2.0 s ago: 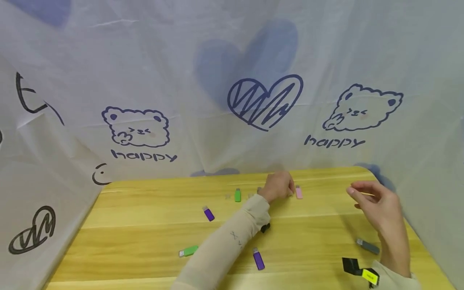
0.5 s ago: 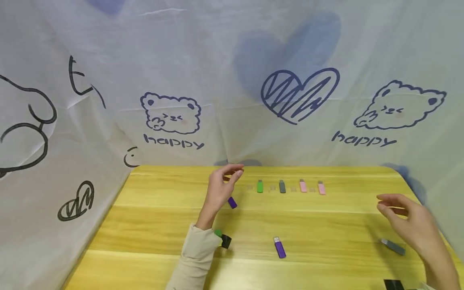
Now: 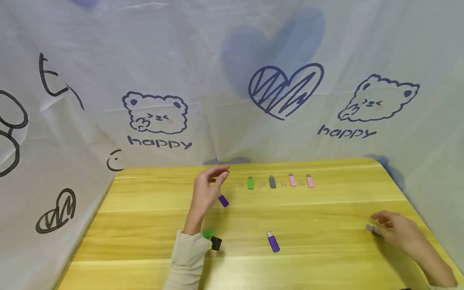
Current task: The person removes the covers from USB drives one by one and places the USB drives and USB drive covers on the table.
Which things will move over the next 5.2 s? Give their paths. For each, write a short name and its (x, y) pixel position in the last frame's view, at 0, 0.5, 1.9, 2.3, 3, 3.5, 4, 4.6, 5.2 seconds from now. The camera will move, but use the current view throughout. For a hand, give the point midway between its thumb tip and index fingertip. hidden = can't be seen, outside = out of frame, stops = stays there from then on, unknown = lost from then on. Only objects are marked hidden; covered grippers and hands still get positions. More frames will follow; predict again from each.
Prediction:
gray USB drive: (376, 230) (375, 230) (297, 182) (269, 188) (268, 190) (268, 190) (254, 200) stops
clear USB cover: (369, 228) (368, 227) (290, 179) (263, 185) (241, 181) (233, 183) (232, 189) (240, 196) (243, 201)
left hand: (228, 169) (224, 170) (244, 177) (252, 181) (239, 180) (232, 182) (231, 187) (238, 193) (243, 197)
right hand: (363, 218) (362, 226) (290, 178) (265, 184) (266, 187) (264, 185) (251, 193) (252, 193) (291, 198)

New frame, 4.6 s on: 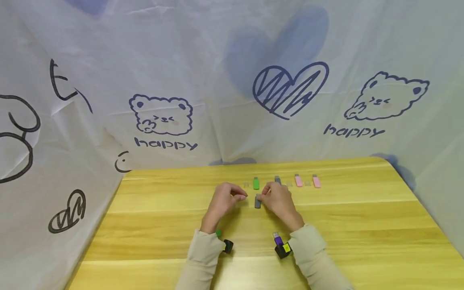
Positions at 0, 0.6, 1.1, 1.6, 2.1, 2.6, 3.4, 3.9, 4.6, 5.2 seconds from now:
purple USB drive: (278, 241) (278, 241) (278, 241) (281, 244) (279, 239) (284, 218) (268, 202) (267, 202) (295, 186) (284, 196)
clear USB cover: (276, 235) (276, 235) (276, 235) (277, 235) (274, 236) (277, 217) (261, 199) (260, 199) (233, 187) (239, 191)
left hand: (243, 193) (248, 197) (245, 186) (234, 183) (234, 184) (250, 193) (260, 197) (259, 198) (233, 186) (237, 189)
right hand: (258, 194) (297, 198) (289, 213) (272, 228) (273, 234) (276, 214) (263, 199) (263, 200) (289, 185) (281, 191)

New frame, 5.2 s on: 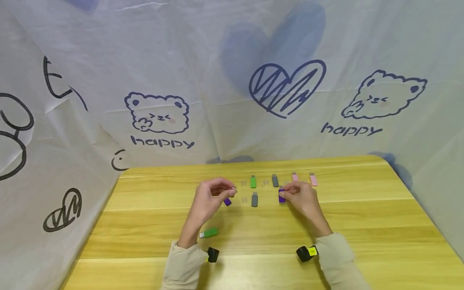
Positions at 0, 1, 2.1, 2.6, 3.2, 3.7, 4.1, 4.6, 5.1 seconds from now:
purple USB drive: (228, 201) (228, 201) (228, 201) (228, 201) (228, 201) (225, 198) (226, 195) (228, 191) (253, 190)
clear USB cover: (235, 190) (269, 198) (272, 203) stops
clear USB cover: hidden (223, 194) (223, 194) (223, 194) (223, 194) (222, 194) (223, 192) (223, 189) (248, 186)
left hand: (234, 188) (265, 194) (254, 180) (226, 170) (208, 168) (206, 169) (206, 168) (209, 168) (230, 171)
right hand: (278, 189) (287, 188) (302, 180) (276, 178) (235, 178) (223, 190) (222, 195) (224, 189) (247, 186)

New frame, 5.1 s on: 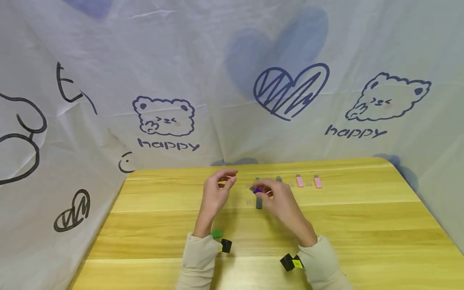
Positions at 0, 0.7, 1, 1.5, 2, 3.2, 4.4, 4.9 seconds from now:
purple USB drive: (257, 191) (268, 189) (266, 190) (266, 191) (281, 187) (307, 200) stops
clear USB cover: (252, 188) (262, 186) (261, 188) (260, 188) (239, 178) (284, 194) (299, 200) (299, 200)
left hand: (235, 173) (258, 182) (259, 183) (258, 185) (237, 176) (281, 193) (287, 185) (230, 166)
right hand: (251, 188) (263, 187) (263, 187) (262, 188) (278, 185) (302, 195) (327, 182) (306, 174)

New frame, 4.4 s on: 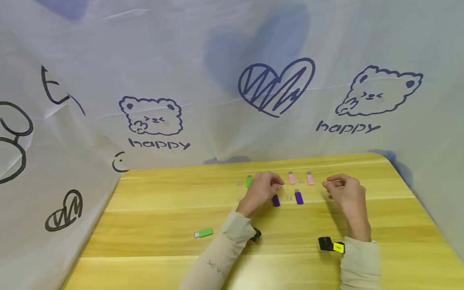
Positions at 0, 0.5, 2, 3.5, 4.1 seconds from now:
green USB drive: (205, 233) (205, 233) (202, 234) (253, 187) (255, 188)
clear USB cover: (196, 234) hidden (197, 235) (247, 184) (249, 186)
left hand: (277, 183) (218, 164) (177, 166) (246, 182) (244, 181)
right hand: (318, 179) (295, 171) (202, 230) (252, 185) (257, 185)

